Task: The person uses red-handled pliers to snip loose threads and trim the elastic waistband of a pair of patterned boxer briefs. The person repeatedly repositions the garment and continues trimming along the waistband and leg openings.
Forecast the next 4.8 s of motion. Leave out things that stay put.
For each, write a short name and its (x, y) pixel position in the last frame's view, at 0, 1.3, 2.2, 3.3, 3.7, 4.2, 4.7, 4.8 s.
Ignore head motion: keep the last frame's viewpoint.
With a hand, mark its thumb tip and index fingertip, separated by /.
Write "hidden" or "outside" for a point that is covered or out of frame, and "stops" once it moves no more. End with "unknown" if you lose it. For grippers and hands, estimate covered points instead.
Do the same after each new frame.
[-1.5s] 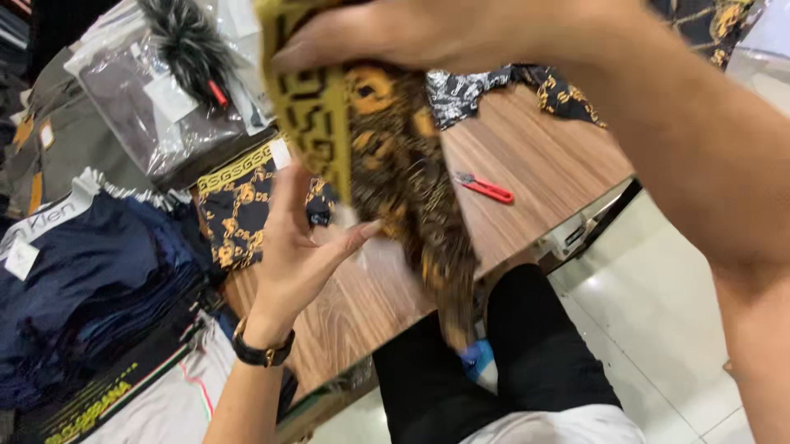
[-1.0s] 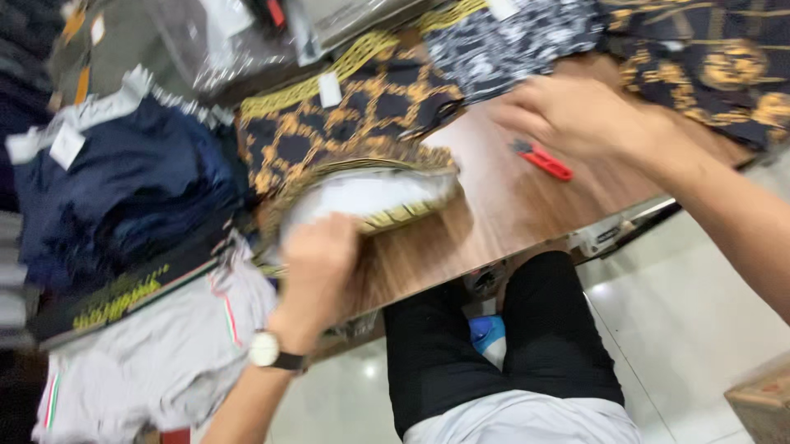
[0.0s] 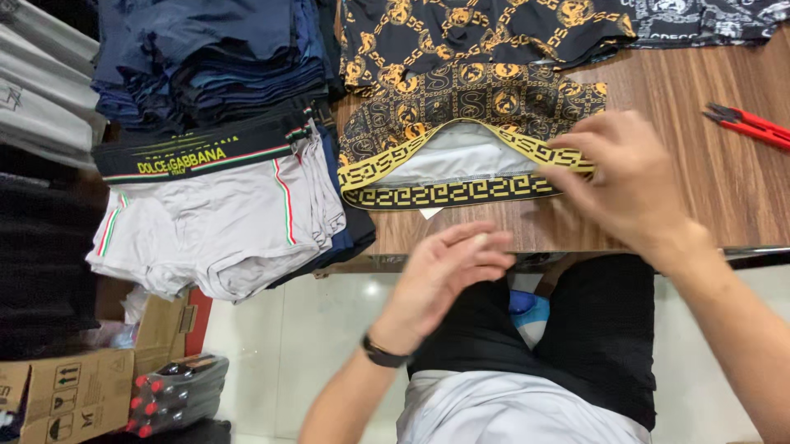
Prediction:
black and gold square-patterned boxer briefs: (469, 138) (488, 179) (492, 180) (499, 180) (500, 179) (495, 182) (494, 176) (493, 176)
red-handled thread snips: (749, 125) (749, 125) (749, 125) (749, 125) (749, 125) (749, 125) (687, 127) (681, 131)
left hand: (476, 241)/(489, 225) (482, 232)/(490, 226) (493, 243)/(494, 229) (442, 240)/(437, 236) (441, 236)/(438, 236) (436, 233)/(429, 229) stops
right hand: (541, 172)/(555, 139) (523, 203)/(527, 198) (515, 221)/(518, 213) (466, 239)/(465, 227) (504, 229)/(505, 220) (751, 148)/(747, 154) (715, 139)/(732, 132) (700, 140)/(724, 131)

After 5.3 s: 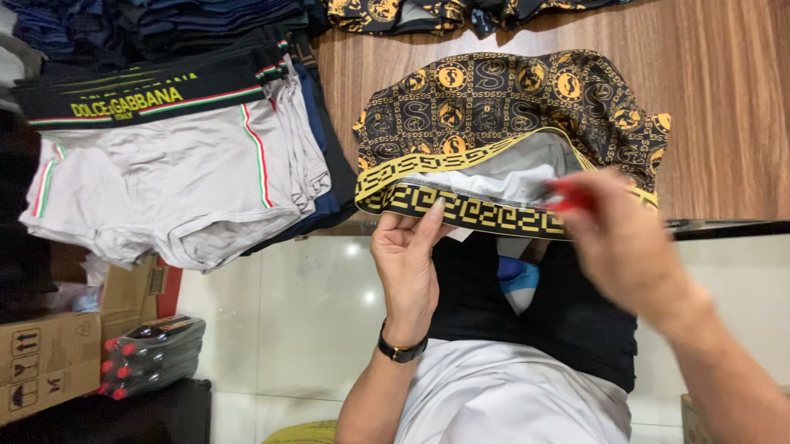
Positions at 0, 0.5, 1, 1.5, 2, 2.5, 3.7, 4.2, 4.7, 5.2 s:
black and gold square-patterned boxer briefs: (509, 146) (516, 133) (519, 118) (516, 117) (514, 117) (496, 136) (497, 143) (499, 143) (502, 141) (501, 149)
red-handled thread snips: (568, 197) (511, 164) (514, 109) (512, 102) (513, 105) (658, 136) (612, 190) (648, 182) outside (736, 228)
left hand: (436, 207)/(429, 193) (443, 165)/(438, 149) (442, 130)/(438, 113) (442, 129)/(437, 113) (443, 133)/(436, 111) (440, 156)/(415, 115) (516, 213)/(527, 203) (515, 213)/(523, 210) (513, 211)/(522, 202) (532, 231)/(542, 231)
right hand: (571, 204)/(578, 178) (501, 179)/(515, 148) (502, 141)/(516, 107) (502, 137)/(514, 103) (503, 139)/(513, 108) (572, 165)/(593, 132) (553, 196)/(549, 196) (574, 192)/(562, 203) (702, 222)/(675, 234) (624, 224)/(634, 200)

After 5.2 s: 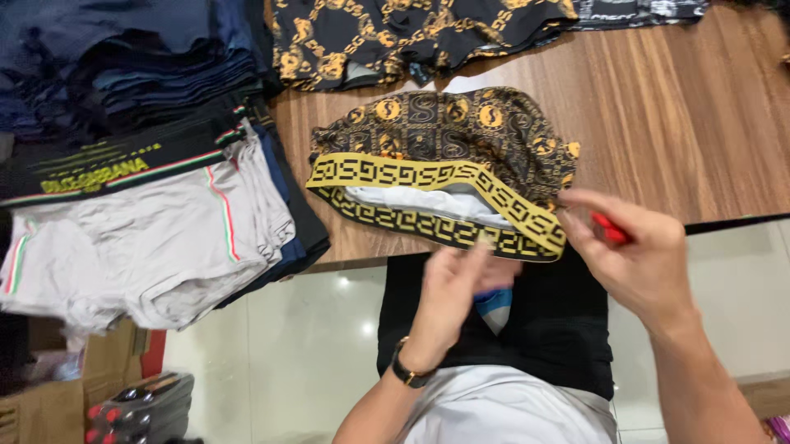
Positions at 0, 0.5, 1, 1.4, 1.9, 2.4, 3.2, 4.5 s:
black and gold square-patterned boxer briefs: (444, 170) (447, 170) (456, 183) (466, 185) (471, 174) (456, 178) (463, 185) (467, 191)
red-handled thread snips: (609, 228) (506, 182) (574, 104) (602, 92) (617, 59) (583, 81) (500, 231) (565, 189)
left hand: (482, 243)/(494, 241) (365, 193)/(362, 153) (369, 169)/(373, 173) (371, 150)/(386, 160) (354, 154)/(366, 100) (369, 139)/(378, 78) (404, 148)/(406, 100) (454, 212)/(458, 199)
right hand: (562, 227)/(568, 203) (488, 176)/(485, 156) (531, 109)/(525, 123) (562, 103)/(548, 117) (572, 70)/(561, 88) (548, 78)/(546, 76) (458, 199)/(463, 204) (546, 214)/(528, 178)

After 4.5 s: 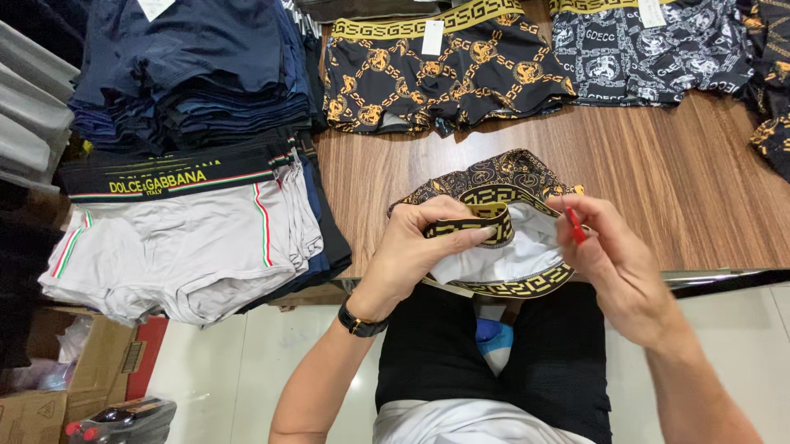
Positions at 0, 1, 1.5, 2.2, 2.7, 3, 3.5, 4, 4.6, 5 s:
red-handled thread snips: (576, 227) (537, 242) (574, 209) (532, 246) (529, 250) (526, 251) (524, 254) (545, 250) (588, 239) (555, 277)
left hand: (482, 239)/(485, 229) (497, 258)/(508, 245) (495, 252)/(505, 238) (495, 261)/(508, 245) (492, 269)/(507, 255) (493, 271)/(506, 259) (493, 275)/(508, 260) (496, 271)/(511, 254) (488, 255)/(498, 243) (483, 246)/(495, 236)
right hand: (561, 246)/(545, 216) (533, 256)/(525, 231) (567, 226)/(549, 209) (527, 261)/(524, 233) (529, 268)/(525, 239) (530, 269)/(526, 241) (531, 269)/(526, 244) (516, 264)/(521, 235) (551, 245)/(546, 226) (521, 275)/(517, 261)

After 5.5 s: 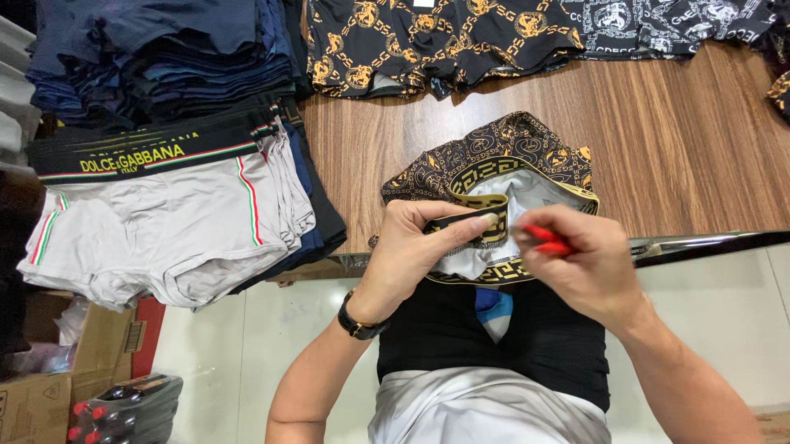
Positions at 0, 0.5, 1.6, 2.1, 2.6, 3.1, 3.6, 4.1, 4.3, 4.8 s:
black and gold square-patterned boxer briefs: (496, 192) (493, 197) (493, 201) (493, 200) (491, 202) (561, 173) (499, 142) (505, 153) (506, 149) (484, 165)
red-handled thread snips: (544, 239) (553, 260) (526, 249) (571, 239) (650, 174) (654, 175) (658, 176) (572, 212) (576, 194) (560, 153)
left hand: (479, 224)/(487, 213) (458, 206)/(473, 204) (459, 218)/(475, 199) (444, 218)/(457, 201) (386, 224)/(383, 209) (282, 121)/(282, 85) (448, 194)/(442, 189) (539, 251)/(507, 239) (523, 234)/(503, 229) (521, 223)/(503, 212)
right hand: (525, 244)/(522, 225) (510, 252)/(508, 239) (498, 248)/(498, 225) (538, 226)/(548, 229) (622, 183)/(641, 189) (746, 60)/(764, 73) (595, 193)/(615, 176) (542, 226)/(535, 207) (538, 201)/(536, 191) (521, 153)/(529, 150)

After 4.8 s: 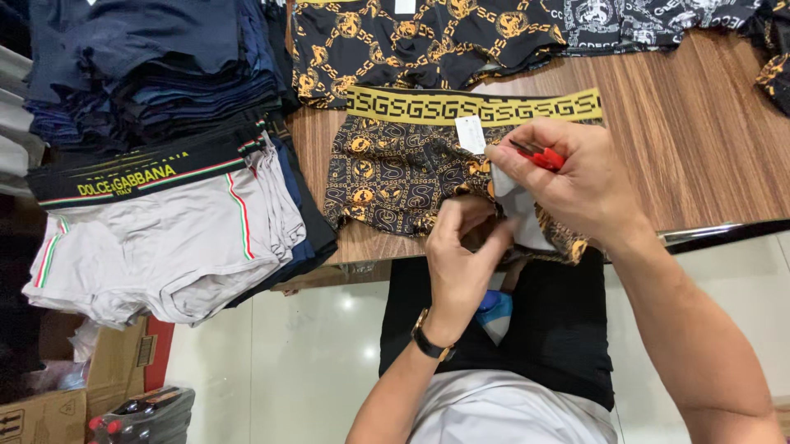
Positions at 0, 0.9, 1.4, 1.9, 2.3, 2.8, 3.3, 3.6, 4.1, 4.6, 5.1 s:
black and gold square-patterned boxer briefs: (463, 170) (467, 205) (458, 202) (443, 203) (441, 201) (439, 200) (439, 200) (441, 200) (440, 200) (441, 201) (452, 204)
red-handled thread snips: (538, 154) (572, 157) (555, 167) (512, 214) (512, 212) (504, 211) (505, 211) (506, 213) (508, 217) (511, 219) (576, 212)
left hand: (506, 225)/(487, 215) (438, 216)/(434, 206) (448, 214)/(438, 198) (452, 210)/(445, 199) (461, 217)/(442, 196) (467, 223)/(450, 200) (468, 223)/(451, 198) (467, 224)/(453, 200) (469, 226)/(457, 200) (469, 227)/(460, 202) (450, 222)/(448, 214)
right hand: (499, 156)/(508, 152) (535, 159)/(531, 171) (540, 181)/(533, 159) (491, 225)/(493, 188) (494, 223)/(493, 186) (499, 225)/(495, 187) (504, 227)/(499, 191) (505, 227)/(501, 192) (513, 231)/(505, 200) (517, 232)/(510, 202) (550, 217)/(554, 187)

